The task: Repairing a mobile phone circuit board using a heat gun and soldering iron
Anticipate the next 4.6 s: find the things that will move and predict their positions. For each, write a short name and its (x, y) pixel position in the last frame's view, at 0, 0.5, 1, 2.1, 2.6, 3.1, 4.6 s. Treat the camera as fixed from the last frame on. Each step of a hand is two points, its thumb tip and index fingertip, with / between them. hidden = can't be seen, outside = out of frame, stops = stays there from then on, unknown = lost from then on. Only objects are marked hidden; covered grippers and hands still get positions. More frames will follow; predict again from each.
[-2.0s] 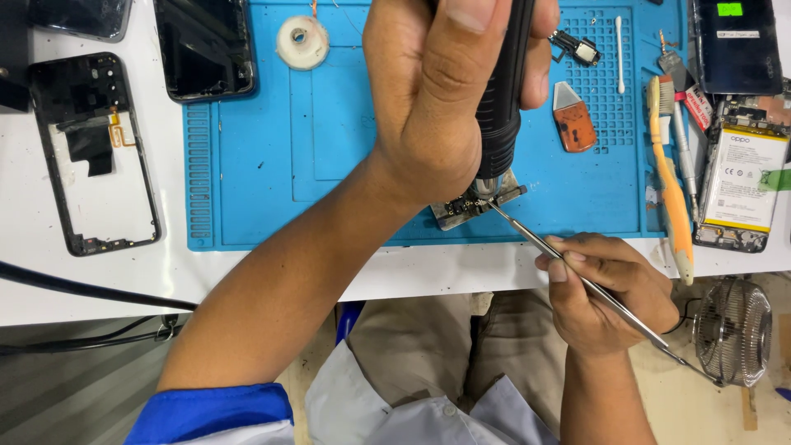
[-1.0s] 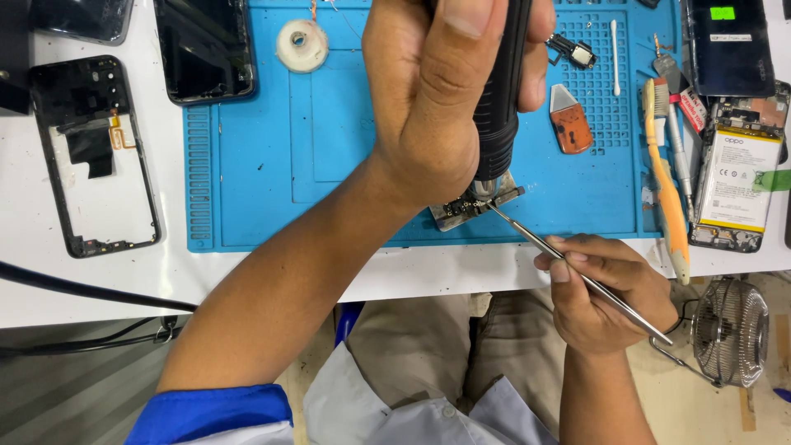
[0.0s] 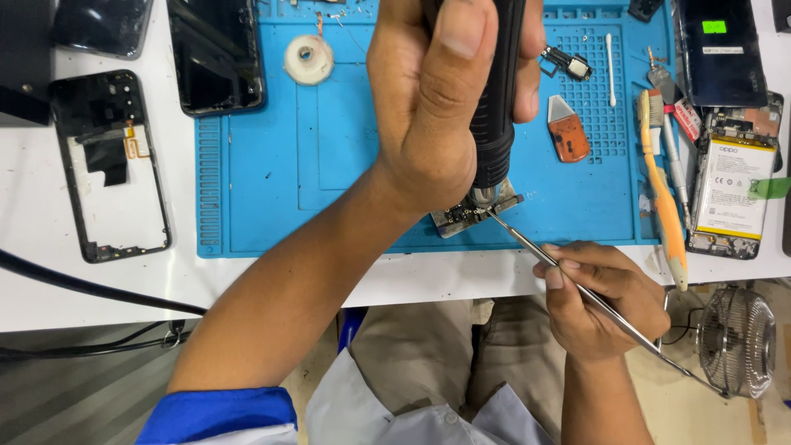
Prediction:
black heat gun: (498, 68) outside outside outside outside (495, 16) (501, 53)
left hand: (475, 9)/(513, 40) (468, 14)/outside (466, 18)/outside (477, 31)/(513, 3) (471, 26)/outside (464, 11)/outside (477, 14)/(507, 16)

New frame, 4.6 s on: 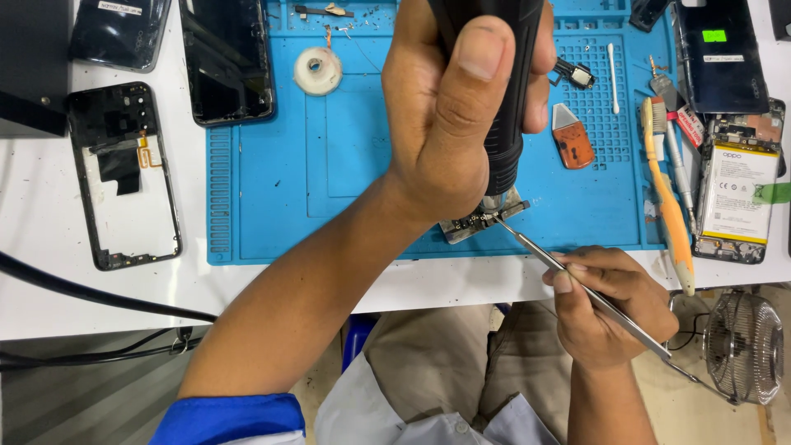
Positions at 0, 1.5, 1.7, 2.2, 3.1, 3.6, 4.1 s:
left hand: (491, 33)/(517, 33) (491, 32)/(512, 37) (489, 34)/(518, 43) (489, 34)/(519, 47) (490, 31)/(519, 56) (493, 33)/(521, 48) (490, 31)/(519, 47)

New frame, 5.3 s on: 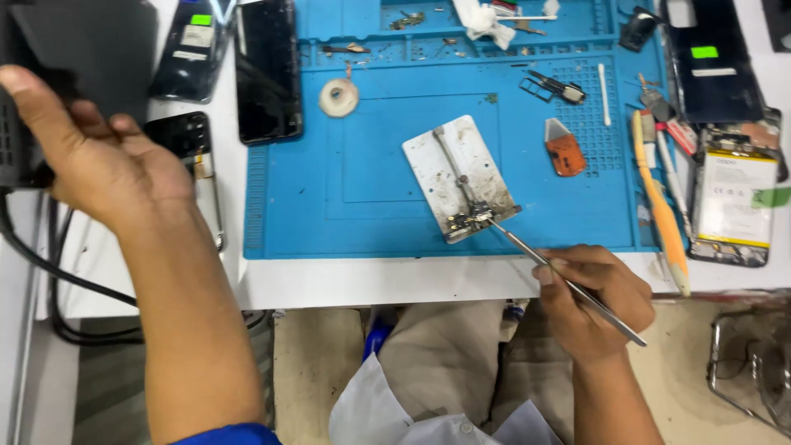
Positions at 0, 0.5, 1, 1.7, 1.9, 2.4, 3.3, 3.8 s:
long metal tweezers: (567, 282) (559, 278) (562, 282) (565, 288) (564, 287) (568, 285) (623, 225) (615, 186)
right hand: (543, 267)/(555, 270) (543, 260)/(545, 264) (541, 269)/(551, 272) (546, 273)/(564, 280) (548, 275)/(563, 278) (553, 274)/(567, 274) (600, 223)/(617, 201) (618, 220)/(625, 194)

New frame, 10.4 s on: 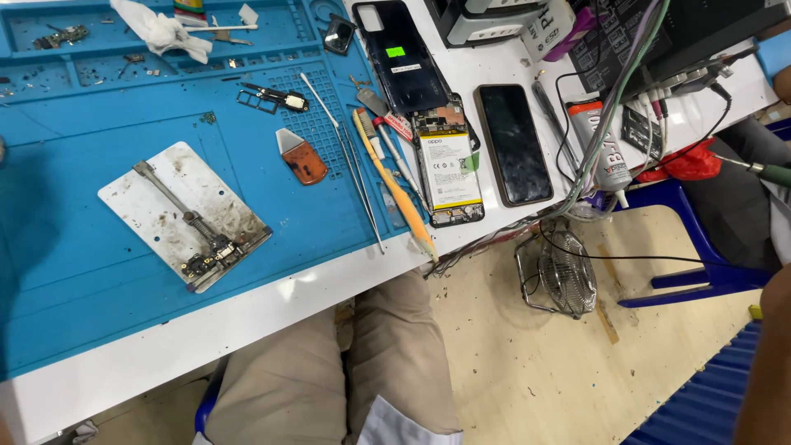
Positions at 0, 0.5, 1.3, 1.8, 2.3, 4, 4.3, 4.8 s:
green-handled soldering iron: hidden hidden (703, 232) (688, 250) (654, 273) (603, 244) (553, 223) (490, 225)
crumpled white tissue: (164, 30) (164, 30) (164, 30) (164, 30) (164, 30) (164, 30) (164, 30) (188, 27)

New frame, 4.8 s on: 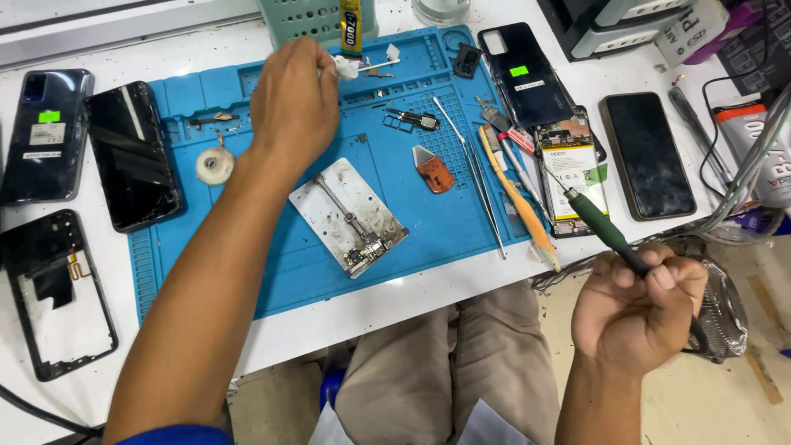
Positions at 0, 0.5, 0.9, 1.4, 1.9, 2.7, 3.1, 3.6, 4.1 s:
green-handled soldering iron: (606, 231) (529, 252) (502, 255) (486, 270) (518, 277) (546, 274) (540, 276) (563, 265) (585, 281)
crumpled white tissue: (345, 66) (419, 173) (436, 196) (444, 199) (414, 184) (441, 212) (442, 213) (333, 84) hidden
left hand: (330, 70)/(329, 75) (394, 166)/(407, 159) (410, 183)/(423, 183) (420, 198)/(410, 190) (391, 183)/(385, 164) (422, 211)/(423, 192) (423, 215)/(429, 194) (337, 92)/(332, 81) (385, 79)/(360, 65)
right hand: (655, 276)/(667, 282) (555, 291)/(563, 277) (522, 297)/(534, 286) (506, 307)/(515, 294) (541, 314)/(546, 300) (579, 300)/(578, 292) (569, 304)/(578, 294) (595, 314)/(591, 283) (610, 313)/(618, 305)

